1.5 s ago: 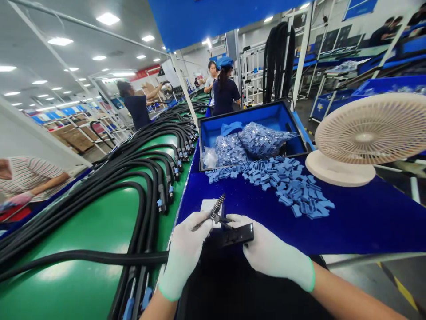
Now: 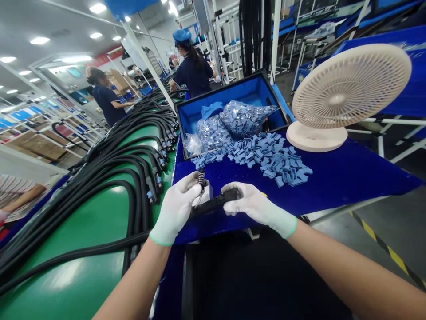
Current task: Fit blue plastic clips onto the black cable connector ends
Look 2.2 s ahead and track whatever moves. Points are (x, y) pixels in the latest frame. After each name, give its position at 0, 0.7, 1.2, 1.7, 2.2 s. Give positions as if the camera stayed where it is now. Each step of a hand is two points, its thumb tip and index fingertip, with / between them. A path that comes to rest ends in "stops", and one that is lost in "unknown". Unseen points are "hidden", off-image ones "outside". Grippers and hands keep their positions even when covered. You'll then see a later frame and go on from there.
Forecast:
black corrugated cable with spring connector end: (123, 244) (119, 270) (140, 227) (75, 177) (102, 179)
left hand: (204, 186)/(203, 176) (214, 222)/(210, 199) (210, 220)/(211, 217) (161, 180)/(161, 177) (178, 177)/(176, 174)
right hand: (226, 209)/(222, 194) (225, 231)/(217, 212) (223, 218)/(223, 200) (252, 167)/(251, 166) (237, 171)/(234, 166)

